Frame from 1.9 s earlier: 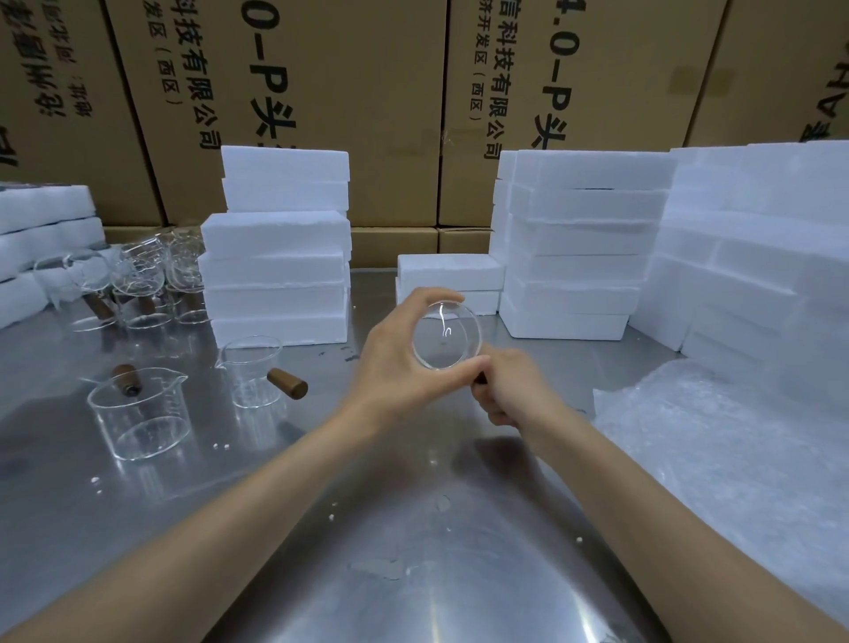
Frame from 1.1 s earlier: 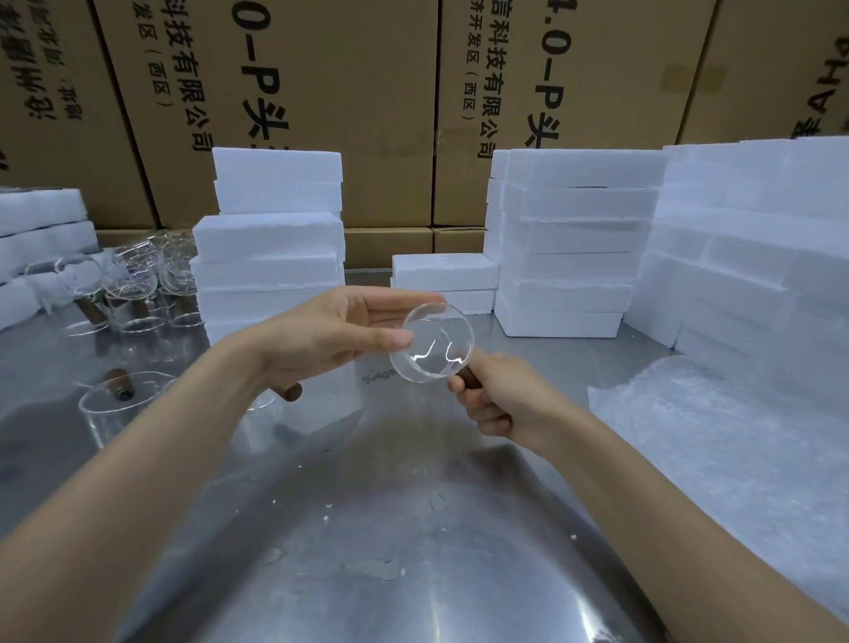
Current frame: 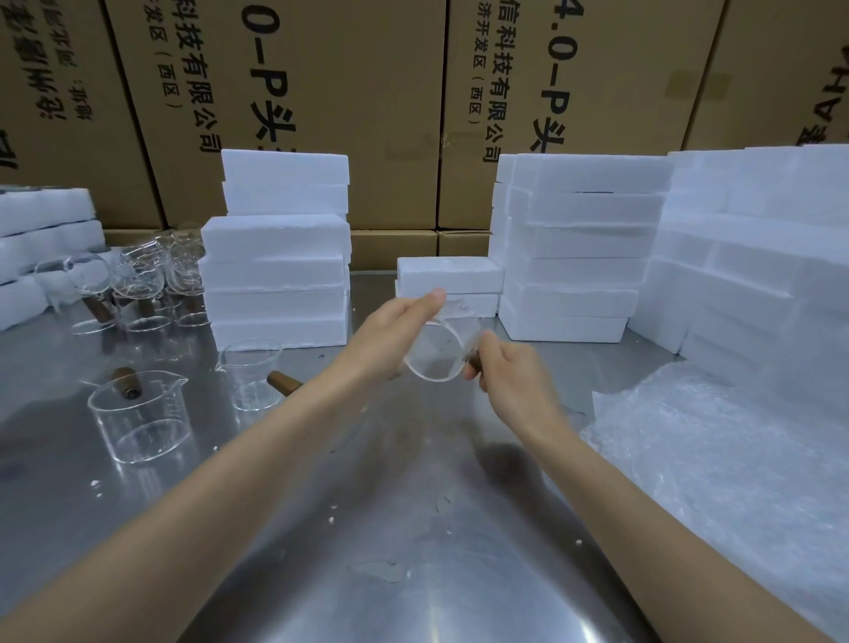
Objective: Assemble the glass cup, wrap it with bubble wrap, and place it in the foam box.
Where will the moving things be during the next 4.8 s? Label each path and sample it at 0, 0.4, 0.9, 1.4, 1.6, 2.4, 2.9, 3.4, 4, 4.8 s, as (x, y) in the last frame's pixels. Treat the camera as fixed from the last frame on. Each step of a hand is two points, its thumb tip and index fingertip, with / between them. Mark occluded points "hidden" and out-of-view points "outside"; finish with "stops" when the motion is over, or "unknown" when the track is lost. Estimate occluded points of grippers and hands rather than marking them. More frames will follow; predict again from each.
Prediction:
small glass cup with wooden handle: (439, 345) (397, 354) (415, 345) (393, 346) (412, 341) (453, 328) (456, 327) (439, 330) (443, 322) (444, 318)
left hand: (443, 289)/(451, 310) (428, 309)/(415, 349) (438, 312)/(432, 340) (402, 289)/(405, 344) (413, 290)/(422, 332) (461, 362)/(437, 299) (463, 363)/(439, 269) (444, 353)/(435, 293) (461, 356)/(431, 284) (447, 310)/(435, 298)
right hand: (485, 336)/(466, 381) (422, 365)/(430, 379) (444, 338)/(460, 380) (433, 336)/(435, 339) (468, 327)/(458, 336) (502, 313)/(484, 324) (444, 333)/(467, 323) (436, 335)/(460, 314) (467, 326)/(449, 337) (455, 325)/(473, 316)

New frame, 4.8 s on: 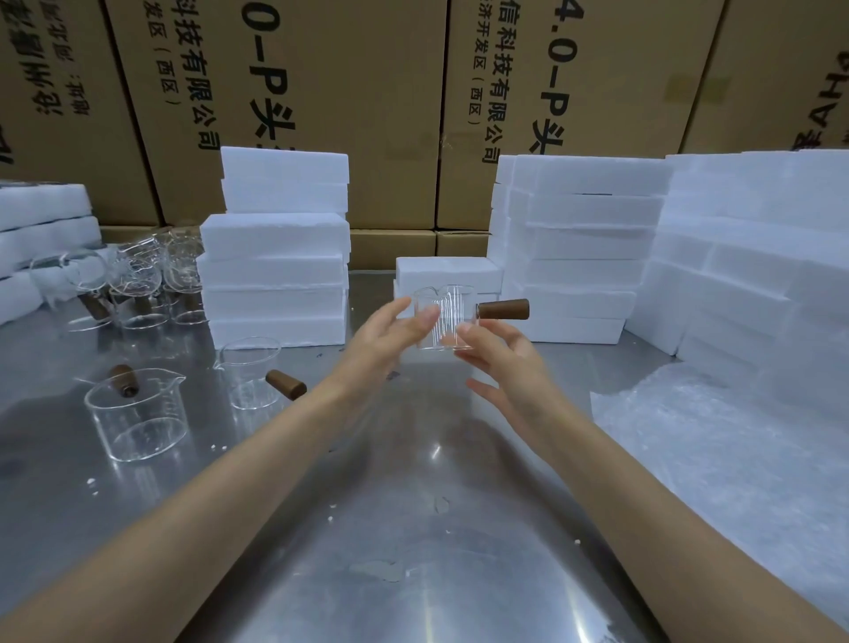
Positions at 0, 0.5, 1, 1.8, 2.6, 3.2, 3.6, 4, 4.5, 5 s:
small glass cup with wooden handle: (446, 318) (444, 346) (449, 378) (455, 387) (455, 387) (455, 387) (455, 387) (455, 387) (455, 387) (516, 338)
bubble wrap sheet: hidden hidden hidden (740, 463) (672, 467) (677, 416) (530, 351) (410, 350) (411, 366) (412, 360)
left hand: (447, 310)/(434, 298) (446, 355)/(426, 318) (454, 397)/(433, 349) (453, 396)/(414, 338) (450, 389)/(416, 336) (427, 338)/(419, 319) (545, 392)/(521, 340) (347, 313)/(348, 317) (458, 385)/(386, 306) (413, 380)/(412, 391)
right hand: (455, 325)/(473, 316) (500, 318)/(494, 315) (508, 356)/(491, 350) (563, 327)/(569, 307) (590, 370)/(626, 356) (669, 274)/(687, 308) (603, 243)/(620, 277) (528, 324)/(519, 329) (488, 347)/(498, 383) (582, 332)/(552, 338)

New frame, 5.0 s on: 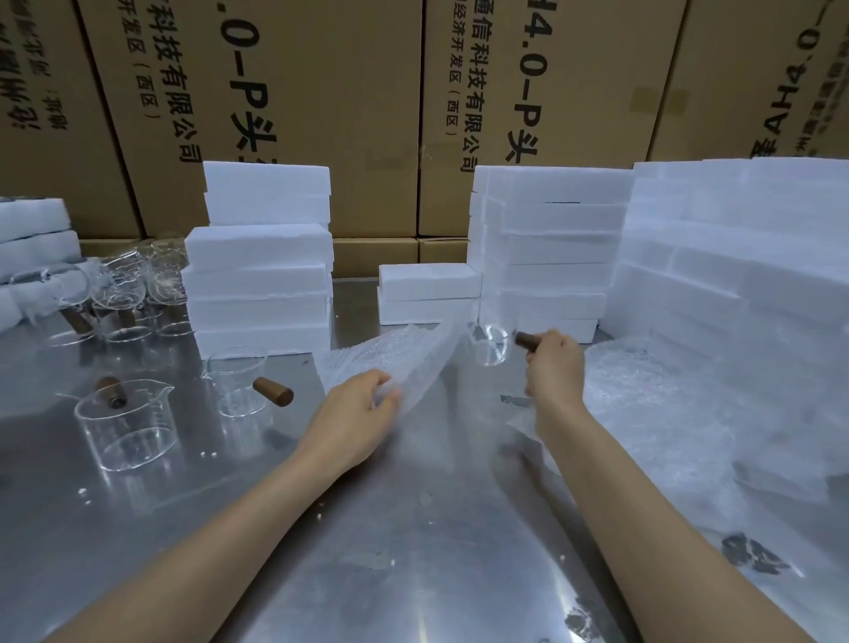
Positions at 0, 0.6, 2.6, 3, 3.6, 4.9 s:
small glass cup with wooden handle: (490, 339) (416, 359) hidden (422, 353) (407, 343) (429, 408)
bubble wrap sheet: (394, 363) (398, 379) (463, 373) (471, 374) (442, 340) (437, 365)
left hand: (396, 383)/(396, 394) (389, 358)/(396, 367) (397, 359)/(415, 276) (429, 391)/(444, 298) (430, 358)/(398, 318) (458, 430)/(452, 374)
right hand: (555, 332)/(527, 339) (474, 325)/(455, 351) unknown

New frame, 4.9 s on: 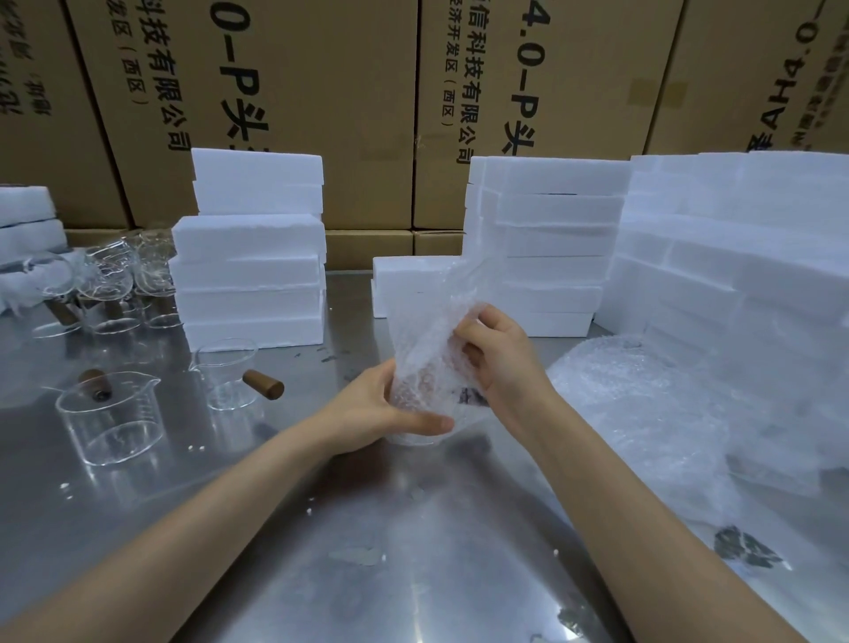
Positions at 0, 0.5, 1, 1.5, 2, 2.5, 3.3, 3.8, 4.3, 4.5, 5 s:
small glass cup with wooden handle: (422, 402) (405, 403) (409, 403) (410, 403) (413, 400) (405, 406) (403, 408) (403, 415) stops
bubble wrap sheet: (431, 358) (404, 377) (408, 386) (408, 390) (415, 394) (405, 399) (403, 405) (409, 412) stops
white foam box lid: (248, 239) (248, 239) (248, 239) (248, 239) (248, 239) (248, 239) (248, 239) (255, 237) (267, 213) (332, 201) (420, 325)
white foam box base: (247, 273) (247, 273) (247, 273) (247, 273) (247, 273) (247, 273) (247, 273) (253, 274) (267, 255) (328, 248) (424, 365)
left hand: (451, 423)/(446, 367) (439, 385)/(447, 354) (433, 399)/(441, 359) (407, 367)/(375, 352) (431, 416)/(411, 405) (416, 400)/(405, 403) (334, 296)/(363, 329) (187, 200)/(174, 231) (212, 198)/(214, 213) (275, 183)/(243, 179) (370, 312)/(353, 331)
right hand: (448, 319)/(449, 327) (413, 345)/(406, 362) (449, 361)/(406, 362) (445, 388)/(429, 400) (455, 362)/(411, 345) (432, 396)/(392, 385) (428, 370)/(388, 374) (334, 262)/(350, 238) (331, 258)/(336, 225) (399, 263)/(408, 220) (470, 348)/(484, 327)

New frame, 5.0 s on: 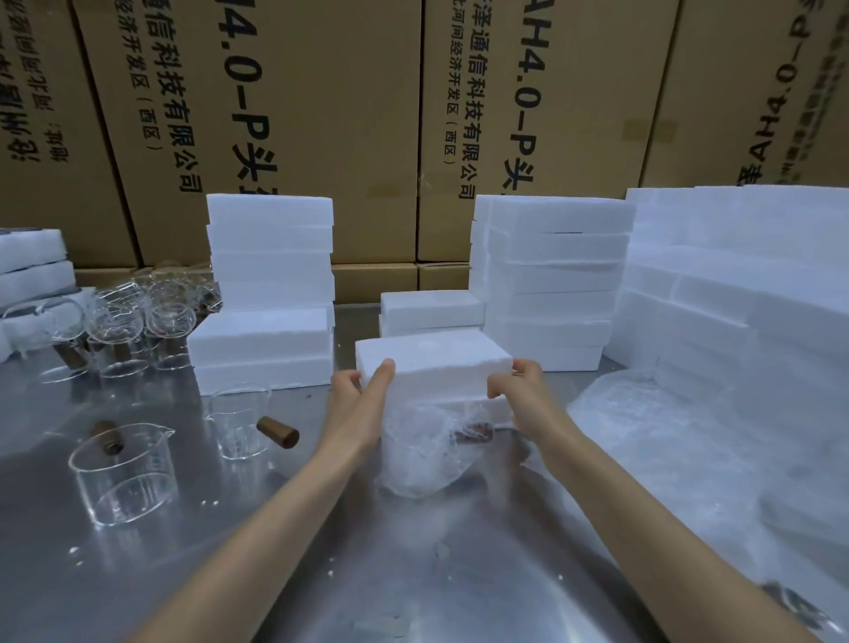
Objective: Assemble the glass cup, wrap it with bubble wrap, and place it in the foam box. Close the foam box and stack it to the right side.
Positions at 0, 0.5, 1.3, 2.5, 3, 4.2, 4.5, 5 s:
small glass cup with wooden handle: (419, 453) (419, 453) (419, 453) (403, 385) (406, 388) hidden hidden hidden
bubble wrap sheet: (426, 451) (426, 451) (426, 451) (407, 382) (411, 385) hidden hidden hidden
white foam box lid: (434, 365) (446, 378) (358, 277) (357, 276) (403, 289) (431, 375) (428, 352) (412, 251)
white foam box base: (444, 412) (439, 418) (439, 418) (439, 418) (439, 418) (435, 422) (432, 396) (416, 281)
left hand: (385, 354)/(366, 372) (400, 345)/(352, 359) (326, 308)/(324, 313) (326, 311)/(329, 317) (376, 321)/(365, 312) (420, 374)/(393, 354) (385, 345)/(374, 348) (375, 241)/(383, 255)
right hand: (485, 388)/(498, 366) (503, 355)/(525, 374) (476, 376)/(489, 434) (448, 352)/(455, 364) (478, 343)/(470, 351) (488, 356)/(494, 345) (482, 331)/(491, 330) (455, 239)/(462, 233)

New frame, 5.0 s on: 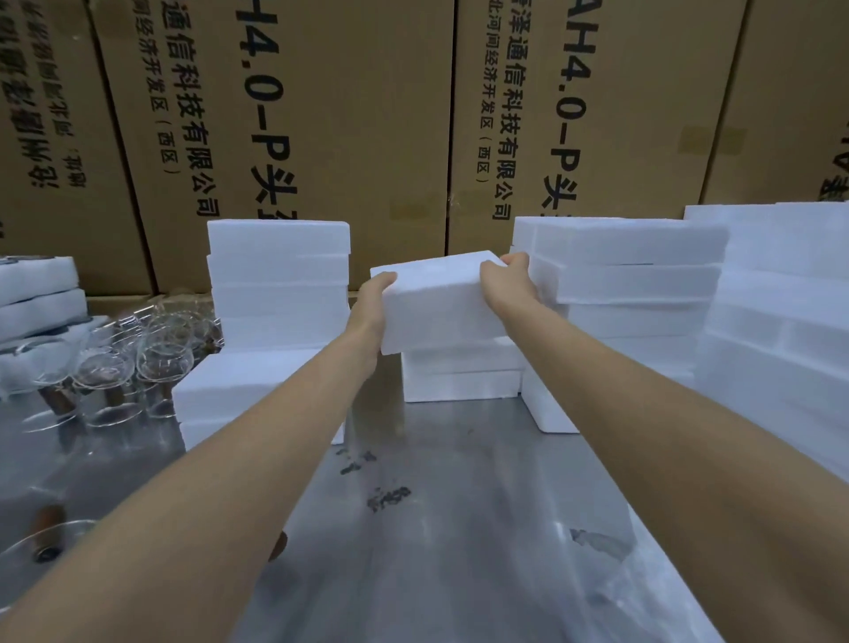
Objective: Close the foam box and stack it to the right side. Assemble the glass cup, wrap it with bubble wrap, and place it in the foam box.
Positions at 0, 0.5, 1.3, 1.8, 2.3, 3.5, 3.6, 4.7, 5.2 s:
white foam box lid: (440, 285) (446, 297) (437, 298) (444, 297) (444, 291) (452, 298) stops
small glass cup with wooden handle: (213, 512) (213, 512) (213, 512) (213, 512) (213, 512) (213, 512) (213, 512) (386, 447) (363, 478)
left hand: (396, 274)/(406, 290) (406, 277)/(413, 293) (391, 284)/(402, 304) (399, 281)/(415, 305) (392, 285)/(396, 325) (203, 371)/(156, 380) (201, 374)/(155, 385) (418, 446)/(381, 411) (380, 412)/(355, 437)
right hand: (492, 271)/(500, 262) (497, 281)/(523, 286) (487, 282)/(501, 305) (493, 281)/(517, 312) (482, 261)/(516, 280) (349, 396)/(366, 384) (350, 409)/(365, 396) (424, 421)/(428, 445) (415, 446)/(417, 461)

